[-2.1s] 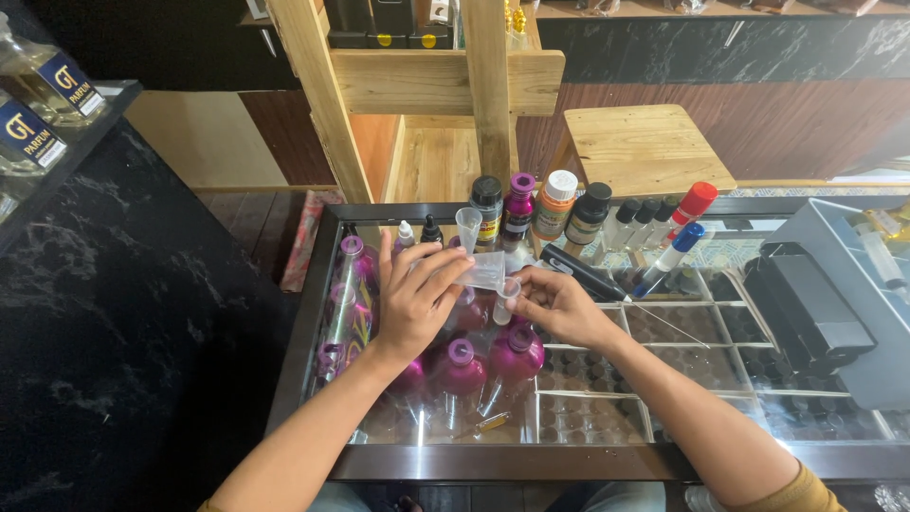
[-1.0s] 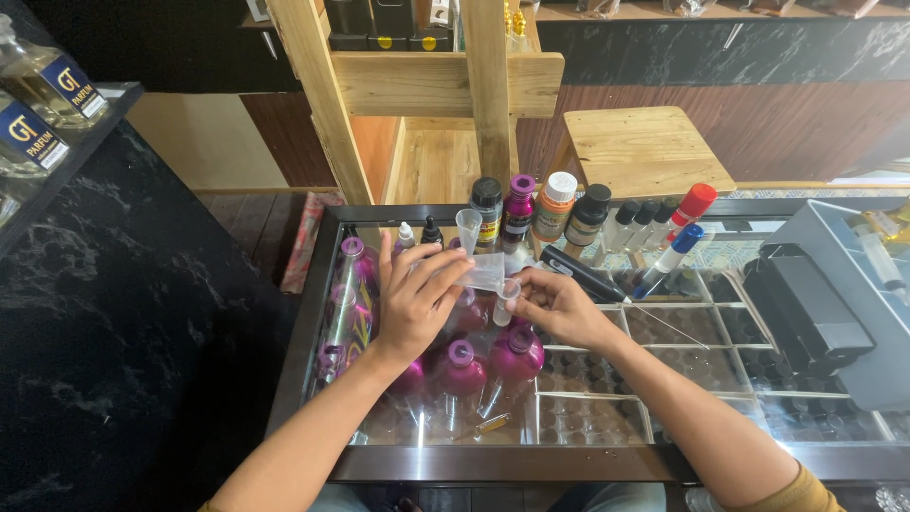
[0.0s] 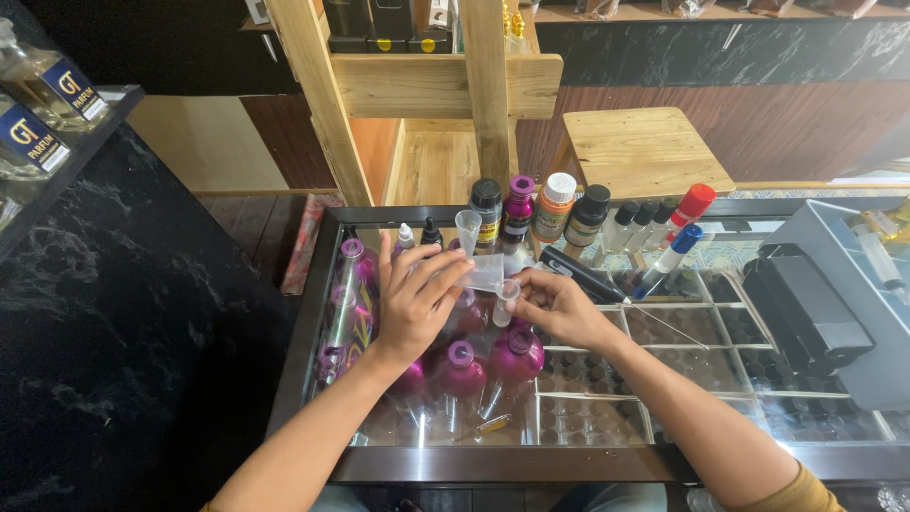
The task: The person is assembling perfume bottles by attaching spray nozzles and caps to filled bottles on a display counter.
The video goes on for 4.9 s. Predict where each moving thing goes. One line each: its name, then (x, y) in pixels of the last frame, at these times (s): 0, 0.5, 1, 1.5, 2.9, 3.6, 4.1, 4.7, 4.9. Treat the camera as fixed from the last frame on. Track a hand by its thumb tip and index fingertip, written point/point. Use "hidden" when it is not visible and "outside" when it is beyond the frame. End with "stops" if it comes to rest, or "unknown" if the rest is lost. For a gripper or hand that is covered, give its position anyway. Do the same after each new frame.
large clear plastic measuring cup: (479, 273) (480, 273) (480, 273) (480, 273) (487, 278) (485, 278) (481, 269) (459, 270) (459, 271)
left hand: (465, 273)/(474, 260) (465, 274)/(474, 261) (465, 274)/(474, 260) (466, 273)/(475, 261) (464, 272)/(488, 271) (463, 271)/(490, 270) (469, 273)/(476, 260) (466, 285)/(456, 249) (464, 289)/(453, 250)
right hand: (505, 307)/(500, 295) (506, 307)/(500, 295) (506, 307)/(501, 296) (506, 307)/(500, 295) (504, 307)/(500, 297) (503, 307)/(499, 298) (505, 308)/(501, 297) (523, 304)/(510, 269) (538, 288)/(520, 274)

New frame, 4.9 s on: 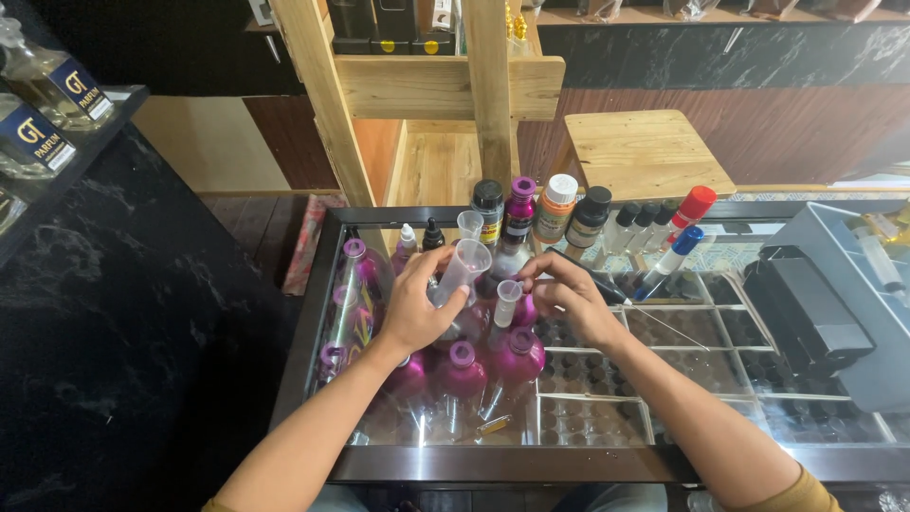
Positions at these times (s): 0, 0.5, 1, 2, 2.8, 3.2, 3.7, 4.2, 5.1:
large clear plastic measuring cup: (461, 272) (461, 275) (475, 281) (467, 271) (492, 257) stops
small clear funnel: (509, 292) (514, 283) (520, 249) hidden hidden hidden hidden hidden hidden
silver spray nozzle: hidden hidden hidden hidden hidden hidden hidden (433, 287) (467, 276)
left hand: (465, 289)/(454, 251) (460, 290)/(460, 257) (474, 300)/(477, 261) (474, 289)/(460, 252) (474, 310)/(472, 293) (440, 279)/(436, 275) (427, 293)/(446, 281) (427, 293)/(435, 286) (476, 283)/(468, 263)
right hand: (539, 289)/(521, 275) (548, 282)/(527, 275) (583, 264)/(541, 244) (538, 271)/(534, 287) (541, 296)/(532, 269) (551, 278)/(539, 273) (514, 335)/(500, 300) (506, 329)/(499, 305) (506, 328)/(499, 309)

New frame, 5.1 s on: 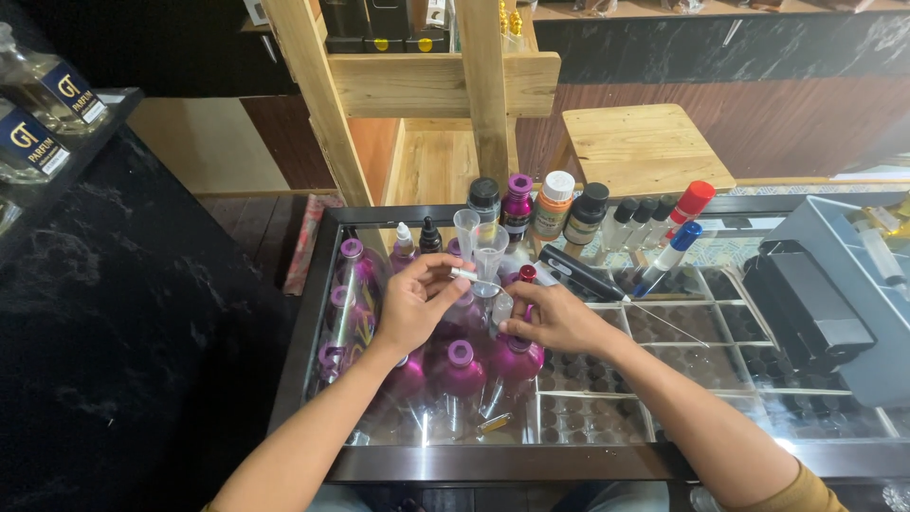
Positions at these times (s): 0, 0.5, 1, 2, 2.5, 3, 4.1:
silver spray nozzle: (464, 274) (477, 284) (486, 293) (495, 296) stops
left hand: (473, 282)/(464, 261) (483, 294)/(481, 272) (490, 301)/(496, 280) (491, 299)/(500, 281) (487, 301)/(506, 287) (499, 308)/(508, 291) (500, 316)/(501, 277)
right hand: (504, 326)/(497, 308) (502, 326)/(496, 306) (495, 334)/(493, 317) (490, 335)/(501, 328) (492, 333)/(503, 327) (490, 332)/(500, 325) (492, 339)/(501, 320)

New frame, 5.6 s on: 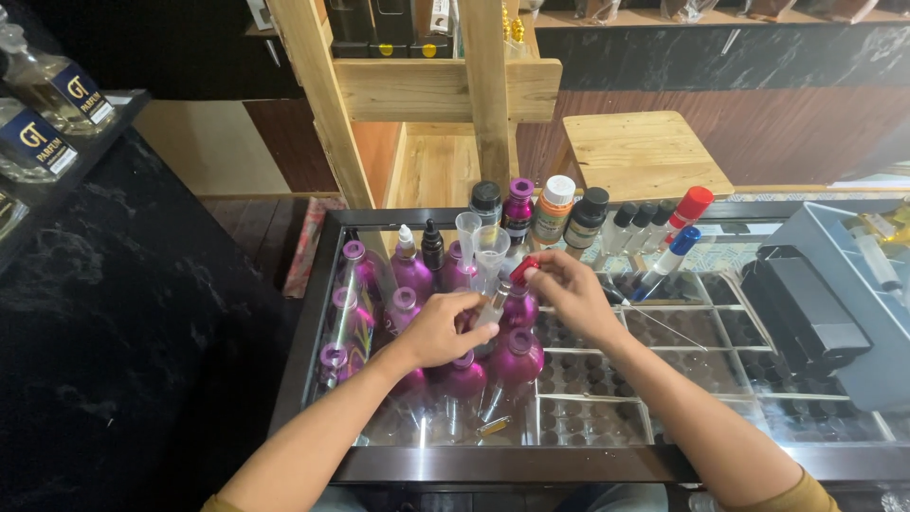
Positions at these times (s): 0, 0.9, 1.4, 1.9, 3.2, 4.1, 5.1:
small clear perfume bottle: (489, 316) (488, 319) (490, 323) (486, 323) (665, 282) stops
red metallic perfume cap: (523, 270) (508, 295) (510, 302) (505, 301) (687, 261) stops
black handheld mixer: (601, 287) (601, 287) (601, 287) (601, 287) (601, 287) (578, 275) (552, 283)
left hand: (493, 328)/(488, 316) (493, 332)/(488, 341) (492, 338)/(489, 348) (495, 332)/(492, 342) (485, 342)/(477, 354) (489, 318)/(489, 300) (503, 331)/(496, 296)
right hand: (526, 274)/(522, 261) (513, 303)/(504, 289) (507, 307)/(506, 301) (501, 314)/(504, 311) (664, 271)/(685, 274) (574, 300)/(581, 265) (555, 307)/(550, 279)

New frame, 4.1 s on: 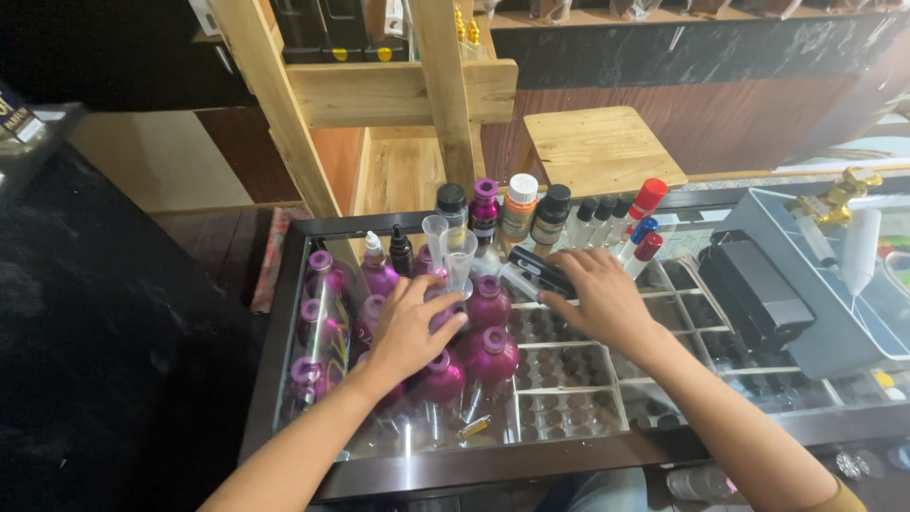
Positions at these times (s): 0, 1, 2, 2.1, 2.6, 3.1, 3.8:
large clear plastic measuring cup: (459, 262) (466, 258) (501, 281) (502, 285) (491, 269) (489, 272) (399, 266)
black handheld mixer: (543, 272) (521, 280) (537, 296) (530, 301) hidden hidden (639, 282)
left hand: (461, 320)/(461, 302) (476, 332)/(467, 297) (487, 352)/(489, 310) (488, 359)/(488, 314) (486, 349)/(479, 305) (482, 342)/(475, 309) (410, 300)/(391, 269)
right hand: (543, 296)/(547, 261) (525, 304)/(519, 277) (521, 315)/(533, 284) (522, 313)/(535, 282) (509, 301)/(522, 275) (485, 318)/(503, 292) (417, 294)/(419, 283)

